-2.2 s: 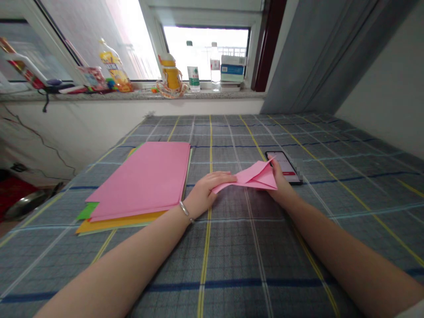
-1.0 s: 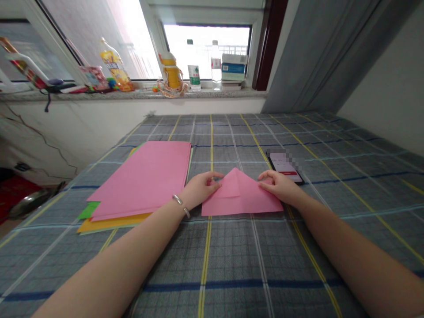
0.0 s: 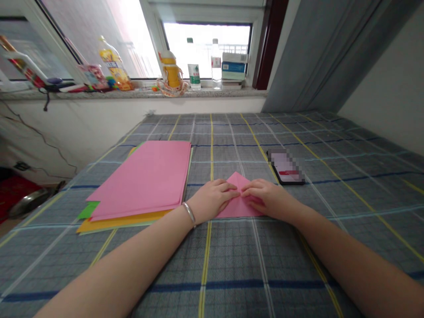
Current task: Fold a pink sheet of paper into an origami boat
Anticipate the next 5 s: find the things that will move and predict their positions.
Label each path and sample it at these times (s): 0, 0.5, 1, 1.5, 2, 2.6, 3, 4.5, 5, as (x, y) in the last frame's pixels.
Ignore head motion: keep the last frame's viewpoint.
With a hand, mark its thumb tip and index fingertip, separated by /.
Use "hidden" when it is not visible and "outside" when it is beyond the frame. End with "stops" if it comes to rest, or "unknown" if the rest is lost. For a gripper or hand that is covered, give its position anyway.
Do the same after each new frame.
folded pink paper: (240, 198) (240, 197) (239, 188) (238, 188) (237, 188) (236, 188) (236, 188) (240, 188) (244, 188)
left hand: (233, 199)/(242, 196) (238, 223)/(243, 196) (236, 203)/(236, 202) (230, 196)/(223, 195) (226, 193)/(220, 191) (223, 191)/(217, 192) (217, 202)/(213, 195) (233, 195)/(242, 185) (238, 199)/(247, 188)
right hand: (249, 201)/(242, 200) (252, 220)/(240, 201) (250, 200)/(251, 202) (248, 192)/(251, 195) (247, 193)/(249, 191) (246, 193)/(250, 192) (246, 193)/(250, 192) (246, 192)/(252, 192) (261, 188)/(259, 181)

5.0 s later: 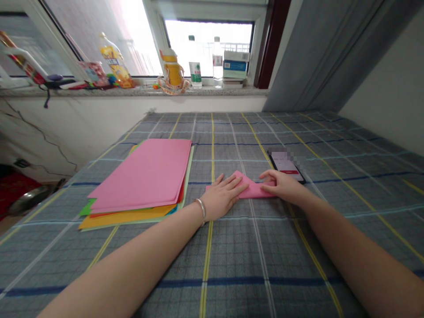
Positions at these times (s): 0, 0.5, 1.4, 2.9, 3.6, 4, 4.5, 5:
left hand: (239, 197)/(248, 187) (239, 197)/(247, 184) (241, 203)/(250, 187) (241, 208)/(252, 190) (243, 214)/(252, 193) (243, 215)/(252, 199) stops
right hand: (262, 186)/(260, 180) (269, 193)/(268, 190) (271, 198)/(281, 200) (254, 183)/(257, 185) (253, 194)/(248, 185) (257, 196)/(250, 181) (271, 195)/(255, 175) (275, 194)/(257, 173)

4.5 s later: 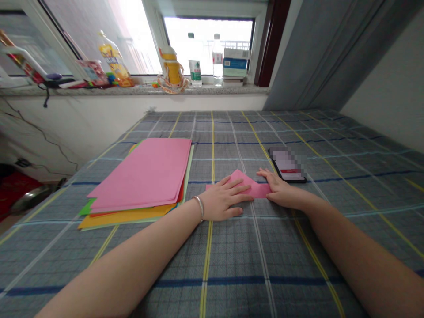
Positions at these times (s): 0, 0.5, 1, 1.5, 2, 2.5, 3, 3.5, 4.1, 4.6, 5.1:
left hand: (243, 213)/(253, 200) (242, 212)/(252, 200) (241, 212)/(252, 199) (235, 210)/(244, 200) (221, 203)/(233, 200) (215, 202)/(222, 202) (204, 200)/(212, 204) unknown
right hand: (272, 194)/(256, 174) (276, 194)/(257, 172) (260, 186)/(246, 173) (256, 191)/(244, 175) (257, 192)/(244, 173) (258, 192)/(245, 174) (258, 192)/(246, 173) (264, 194)/(249, 175) (279, 193)/(259, 176) (260, 186)/(254, 176) (266, 179)/(264, 182)

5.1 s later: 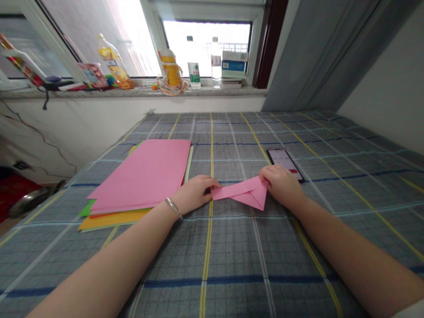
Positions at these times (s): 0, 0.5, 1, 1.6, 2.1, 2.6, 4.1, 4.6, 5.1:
folded pink paper: (246, 192) (247, 193) (248, 189) (239, 182) (242, 182) (249, 179) (251, 178) (248, 180) (248, 182)
left hand: (214, 195)/(222, 190) (229, 210)/(226, 191) (223, 199)/(224, 195) (221, 195)/(219, 192) (227, 197)/(229, 188) (227, 199)/(230, 191) (234, 206)/(236, 203) (227, 207)/(226, 206) (227, 209)/(227, 207)
right hand: (265, 179)/(263, 182) (262, 181)/(254, 178) (268, 182)/(262, 179) (242, 207)/(234, 199) (240, 206)/(235, 205) (236, 200)/(240, 203) (240, 200)/(236, 201) (239, 201)/(236, 203) (242, 207)/(236, 206)

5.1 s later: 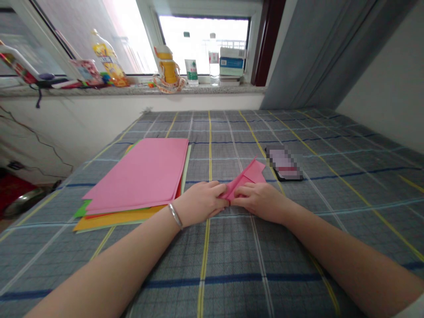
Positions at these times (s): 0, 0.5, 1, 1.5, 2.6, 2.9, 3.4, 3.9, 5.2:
folded pink paper: (246, 180) (245, 179) (246, 183) (247, 183) (251, 175) (233, 171) (236, 175) (227, 176) (222, 179)
left hand: (225, 208)/(225, 206) (226, 208)/(222, 205) (230, 209)/(226, 205) (232, 199)/(243, 188) (233, 200)/(247, 191) (225, 189)/(231, 186) (227, 201)/(244, 187) (228, 200)/(238, 188) (232, 201)/(241, 197)
right hand: (240, 206)/(234, 205) (250, 206)/(240, 207) (254, 186)/(246, 181) (250, 194)/(246, 185) (267, 162)/(263, 159) (255, 176)/(254, 168) (245, 188)/(245, 178) (244, 186)/(245, 182) (248, 194)/(242, 193)

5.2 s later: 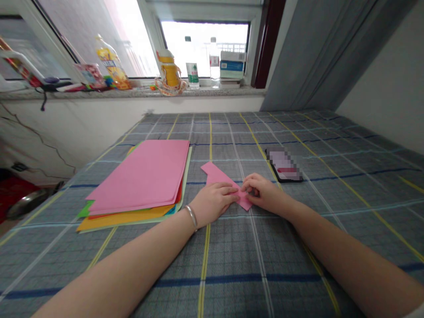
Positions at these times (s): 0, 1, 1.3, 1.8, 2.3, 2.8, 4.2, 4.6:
left hand: (233, 202)/(241, 198) (232, 202)/(237, 199) (232, 203)/(236, 200) (233, 207)/(243, 202) (237, 208)/(245, 202) (236, 208)/(245, 202) (218, 185)/(210, 170) (219, 176)/(215, 166)
right hand: (248, 195)/(242, 194) (241, 199)/(248, 200) (241, 198)/(249, 199) (245, 193)/(247, 192) (245, 195)/(244, 189) (245, 197)/(242, 185) (242, 200)/(247, 195) (247, 187)/(247, 188)

